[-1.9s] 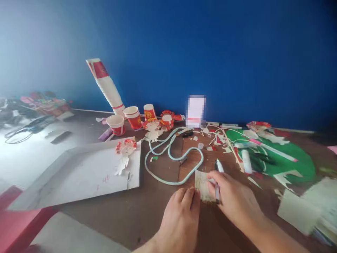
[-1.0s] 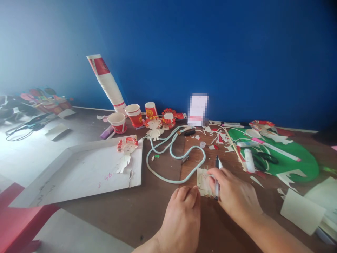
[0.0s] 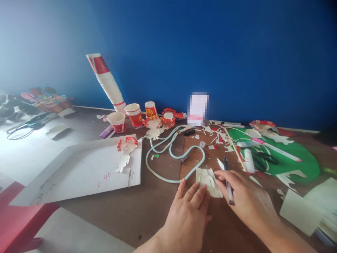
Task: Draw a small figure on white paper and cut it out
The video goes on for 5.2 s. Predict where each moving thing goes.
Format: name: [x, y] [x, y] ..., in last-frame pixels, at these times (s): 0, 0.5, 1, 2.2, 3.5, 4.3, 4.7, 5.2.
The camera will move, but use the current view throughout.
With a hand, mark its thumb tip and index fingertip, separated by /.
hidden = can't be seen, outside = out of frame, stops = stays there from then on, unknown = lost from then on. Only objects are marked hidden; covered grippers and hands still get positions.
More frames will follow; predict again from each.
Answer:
black and grey pen: [229, 182] [230, 191] [234, 212] [233, 211] [231, 212] [231, 203] [231, 202] [229, 178]
small white paper with a drawing: [209, 182] [209, 183] [208, 181] [209, 181] [207, 180] [208, 181] [208, 178] [210, 162]
left hand: [214, 215]/[211, 192] [214, 217]/[212, 194] [215, 219]/[211, 196] [217, 220]/[212, 194] [208, 205]/[208, 197] [204, 200]/[212, 195] [203, 199]/[212, 192] [206, 178]/[212, 174]
right hand: [220, 180]/[216, 173] [224, 187]/[220, 186] [240, 211]/[219, 200] [238, 207]/[219, 197] [241, 211]/[220, 198] [232, 198]/[221, 195] [235, 198]/[220, 192] [232, 177]/[223, 176]

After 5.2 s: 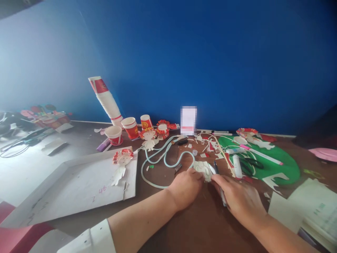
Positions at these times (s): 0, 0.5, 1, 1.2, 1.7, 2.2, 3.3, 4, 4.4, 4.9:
black and grey pen: [220, 185] [221, 173] [222, 174] [224, 174] [224, 175] [224, 176] [224, 176] [220, 173] [220, 172] [229, 166]
small white paper with a drawing: [202, 170] [205, 160] stops
left hand: [199, 186]/[205, 182] [203, 175]/[205, 172] [203, 176]/[205, 173] [203, 175]/[206, 173] [204, 175]/[205, 173] [204, 176]/[205, 173] [204, 173]/[207, 170] [203, 173]/[206, 170] [203, 173]/[205, 170] [206, 176]/[207, 172]
right hand: [222, 184]/[215, 183] [225, 173]/[214, 169] [222, 172]/[214, 169] [221, 171]/[215, 169] [222, 171]/[215, 170] [222, 172]/[215, 170] [223, 173]/[214, 170] [225, 173]/[213, 168] [224, 173]/[212, 167] [222, 163]/[217, 152]

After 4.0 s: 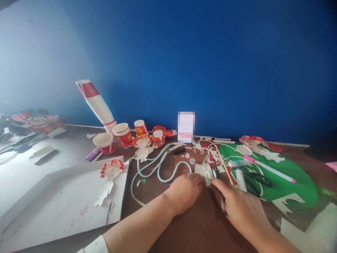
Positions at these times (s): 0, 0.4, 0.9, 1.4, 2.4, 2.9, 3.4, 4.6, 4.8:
black and grey pen: [220, 190] [220, 189] [231, 186] [225, 175] [217, 169] [214, 169] [214, 170] [214, 166] [214, 166]
right hand: [227, 191]/[212, 183] [226, 191]/[211, 183] [223, 181]/[216, 167] [212, 170]/[207, 163] [206, 168]/[204, 170] [205, 168]/[203, 170] [205, 169]/[203, 171] [205, 165]/[205, 171] [206, 165]/[205, 171]

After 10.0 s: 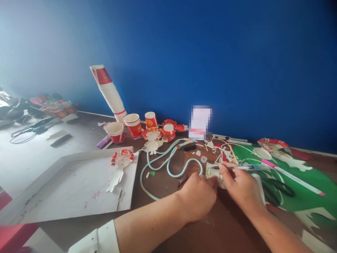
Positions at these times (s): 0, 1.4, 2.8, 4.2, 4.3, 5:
right hand: [222, 165]/[220, 166] [219, 168]/[217, 171] [219, 169]/[216, 172] [221, 170]/[220, 171] stops

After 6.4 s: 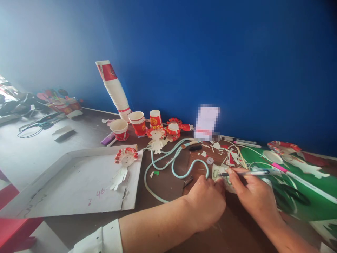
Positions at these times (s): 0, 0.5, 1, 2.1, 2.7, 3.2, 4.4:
black and grey pen: [244, 174] [244, 172] [244, 172] [251, 175] stops
right hand: [231, 171]/[229, 174] [231, 169]/[229, 171] [231, 169]/[228, 170] [240, 172]/[238, 174] [237, 172]/[237, 178] [239, 174]/[238, 180] [237, 176]/[237, 183]

